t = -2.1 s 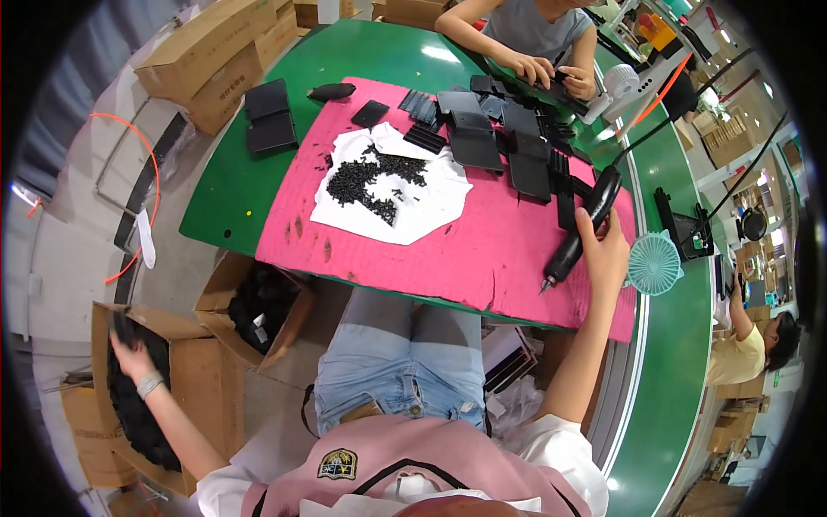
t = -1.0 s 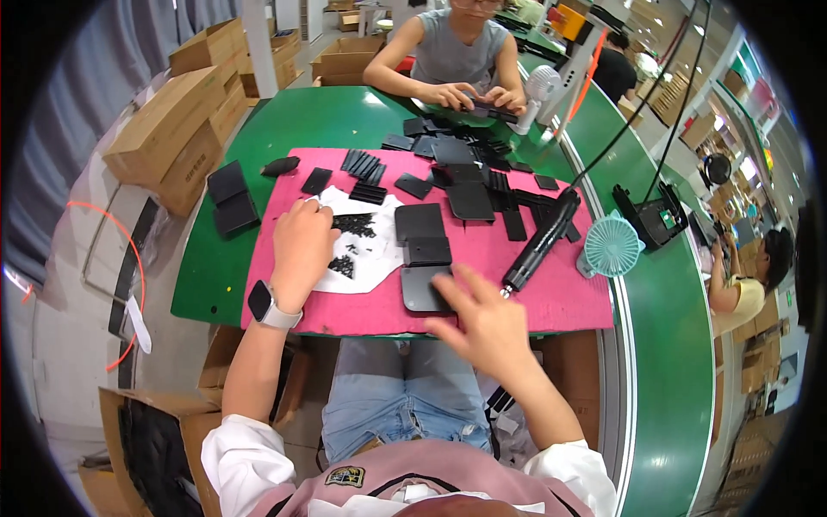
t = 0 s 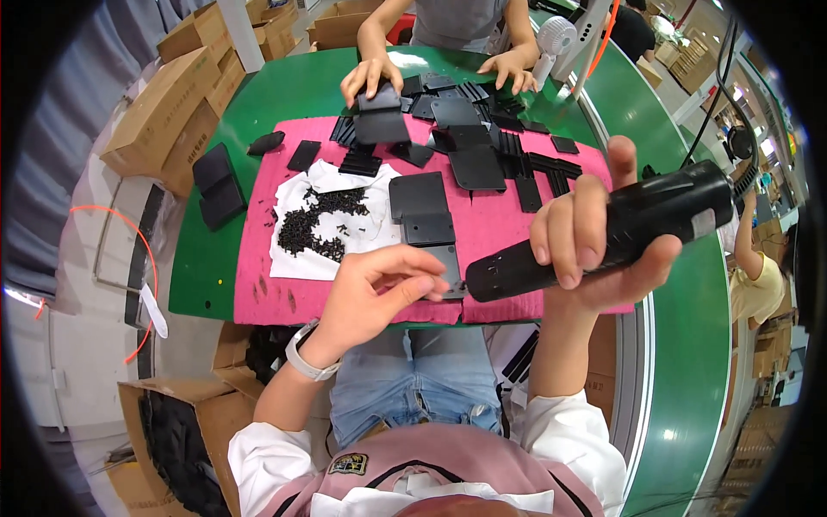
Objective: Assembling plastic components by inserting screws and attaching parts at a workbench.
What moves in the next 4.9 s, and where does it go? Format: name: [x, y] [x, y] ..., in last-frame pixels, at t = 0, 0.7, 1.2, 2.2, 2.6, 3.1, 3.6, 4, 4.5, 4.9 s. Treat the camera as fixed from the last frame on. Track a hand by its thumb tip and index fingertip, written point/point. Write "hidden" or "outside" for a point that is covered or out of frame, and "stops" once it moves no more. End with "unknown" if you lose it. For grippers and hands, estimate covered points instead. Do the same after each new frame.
black electric screwdriver: [597, 233] [570, 190] [549, 140] [502, 146] [575, 168] [570, 171] [556, 193] [539, 175] [494, 131] [454, 125]
left hand: [430, 283]/[436, 269] [438, 269]/[432, 237] [417, 227]/[398, 215] [421, 226]/[399, 225] [311, 221]/[297, 215] [298, 206]/[290, 210] [410, 255]/[411, 256] [416, 262]/[413, 256] [412, 227]/[407, 216] [412, 229]/[405, 224]
right hand: [688, 254]/[610, 124] [629, 172]/[577, 133] [514, 136]/[500, 113] [434, 188]/[448, 152] [624, 150]/[570, 121] [616, 153]/[566, 126] [661, 181]/[601, 125] [606, 150]/[546, 108] [458, 135]/[444, 112] [408, 153]/[411, 136]

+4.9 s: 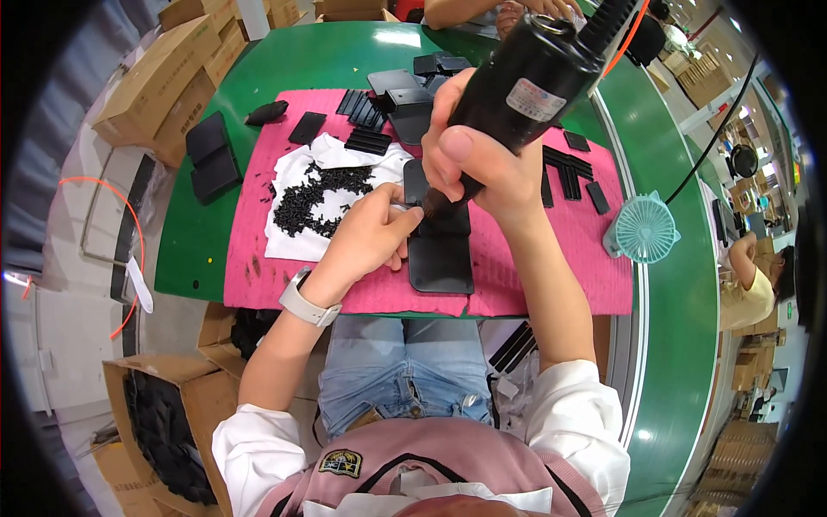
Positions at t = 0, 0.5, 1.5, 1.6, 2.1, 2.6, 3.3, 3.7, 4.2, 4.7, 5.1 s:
black electric screwdriver: [510, 110] [516, 116] [525, 310] [513, 319] [572, 267] [575, 246] [601, 299] [591, 281] [608, 204] [597, 219] [592, 225]
black plastic plate assembly: [438, 225] [440, 226] [147, 416] hidden hidden hidden hidden hidden hidden hidden hidden
black plastic plate assembly: [489, 129] [489, 129] [489, 129] [489, 129] [489, 129] [495, 133] [454, 232] stops
left hand: [418, 212]/[409, 207] [421, 211]/[411, 207] [146, 422]/[156, 423] [163, 435]/[167, 443] [118, 309]/[114, 305] [477, 131]/[483, 115] [328, 190]/[323, 180] [322, 184]/[316, 178] [356, 202]/[358, 192] [423, 240]/[426, 230] [425, 253]/[427, 243]
right hand: [438, 133]/[439, 114] [434, 148]/[443, 126] [646, 330]/[601, 269] [619, 344]/[572, 274] [592, 270]/[564, 237] [601, 227]/[575, 212] [631, 368]/[587, 312] [618, 356]/[587, 283] [672, 245]/[615, 162] [655, 274]/[619, 185] [635, 296]/[601, 198]

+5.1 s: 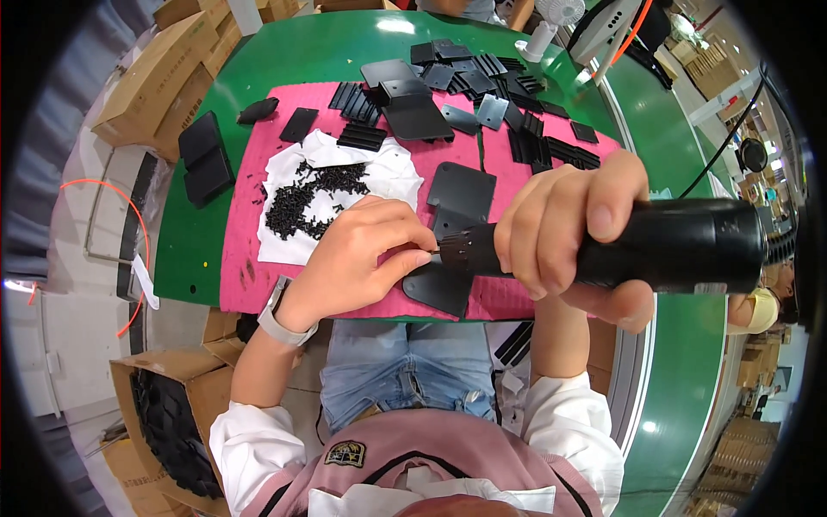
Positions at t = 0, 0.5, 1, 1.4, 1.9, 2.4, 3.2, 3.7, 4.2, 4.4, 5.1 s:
black electric screwdriver: [601, 246] [620, 202] [615, 172] [604, 165] [638, 205] [610, 213] [576, 180] [564, 153] [588, 174] [583, 183] [585, 197]
left hand: [422, 256]/[424, 246] [415, 237]/[405, 231] [434, 235]/[413, 237] [434, 235]/[414, 236] [431, 228]/[417, 226] [442, 261]/[429, 246] [453, 265]/[430, 222] [441, 229]/[426, 197] [430, 217]/[421, 188] [445, 245]/[447, 216] [443, 252]/[436, 223]
right hand: [643, 329]/[613, 214] [673, 236]/[618, 157] [606, 186]/[562, 140] [564, 190]/[543, 155] [638, 242]/[600, 165] [688, 235]/[639, 167] [632, 145]/[587, 110] [533, 150]/[516, 112] [657, 176]/[587, 114] [669, 186]/[609, 129] [672, 184]/[627, 134]

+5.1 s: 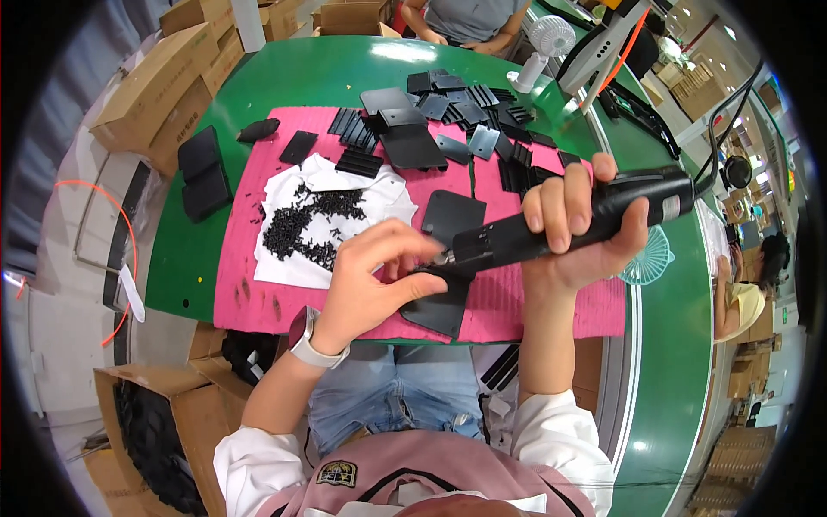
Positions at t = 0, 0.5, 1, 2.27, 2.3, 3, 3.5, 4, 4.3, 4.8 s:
black electric screwdriver: [571, 222] [577, 197] [547, 164] [650, 251] [647, 247] [582, 225] [597, 217] [636, 292] [628, 285] [618, 273]
black plastic plate assembly: [443, 261] [445, 260] [445, 262] [442, 247] [412, 240] hidden hidden hidden hidden hidden
black plastic plate assembly: [402, 127] [402, 127] [402, 127] [402, 127] [402, 127] [402, 127] [402, 130] [423, 246] stops
left hand: [436, 275]/[430, 247] [428, 252]/[415, 233] [428, 253]/[419, 241] [424, 260]/[406, 246] [408, 262]/[390, 254] [160, 409]/[158, 409] [399, 123]/[396, 104] [422, 255]/[421, 245] [336, 200]/[330, 192] [330, 192]/[318, 190]
right hand: [652, 207]/[610, 163] [593, 198]/[546, 148] [486, 168]/[480, 147] [699, 272]/[690, 226] [704, 277]/[696, 231] [648, 235]/[607, 188] [629, 225]/[591, 186] [680, 340]/[666, 294] [673, 332]/[656, 285] [663, 321]/[642, 268]

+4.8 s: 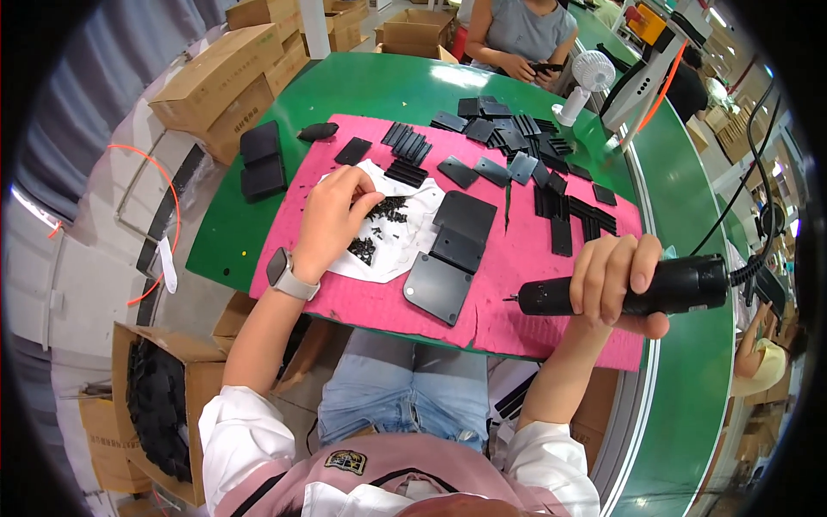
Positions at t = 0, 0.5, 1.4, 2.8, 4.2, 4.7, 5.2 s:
black electric screwdriver: [623, 288] [617, 248] [597, 264] [566, 179] [540, 204] [542, 178] [506, 154]
left hand: [377, 195]/[366, 192] [421, 217]/[421, 205] [451, 236]/[456, 227] [435, 248]/[432, 241] [438, 259]/[425, 239] [453, 266]/[422, 209] [445, 266]/[429, 236]
right hand: [666, 341]/[644, 283] [684, 280]/[645, 202] [636, 328]/[628, 236] [513, 182]/[513, 171] [610, 173]/[577, 154] [592, 146]/[565, 132] [510, 142]/[503, 147]

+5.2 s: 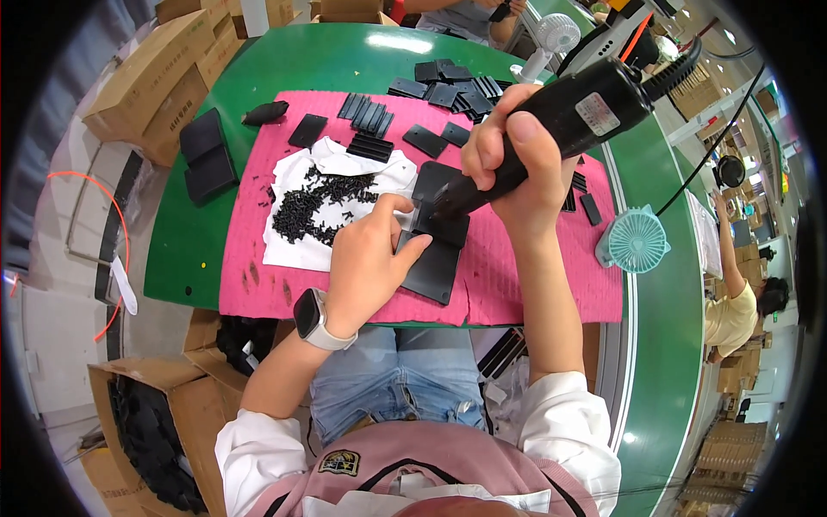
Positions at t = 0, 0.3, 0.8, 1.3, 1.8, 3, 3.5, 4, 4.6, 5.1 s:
black electric screwdriver: [543, 136] [527, 123] [519, 120] [522, 127] [554, 189] [566, 206] stops
black plastic plate assembly: [437, 230] [435, 232] [434, 235] [438, 235] [209, 221] hidden hidden hidden hidden hidden
black plastic plate assembly: [208, 155] [208, 155] [208, 155] [208, 155] hidden [191, 164] [240, 200] [573, 324] [592, 316] [600, 316]
small knife with black wrapped handle: [266, 112] [266, 112] [266, 112] [266, 112] [266, 112] [259, 116] [440, 333] [525, 349] [503, 352] [496, 353]
left hand: [425, 243]/[405, 214] [422, 243]/[397, 222] [421, 243]/[394, 231] [424, 237]/[405, 219] [186, 259]/[173, 239] [207, 167]/[202, 144] [213, 198]/[216, 174] [519, 310]/[533, 298] [537, 294]/[559, 273] [538, 287]/[541, 281]
right hand: [515, 113]/[501, 117] [467, 121]/[460, 108] [461, 125]/[454, 113] [439, 159]/[446, 128] [555, 166]/[551, 161] [276, 119]/[276, 102] [434, 348]/[430, 303] [517, 355]/[523, 338] [496, 356]/[495, 342] [490, 362]/[483, 351]

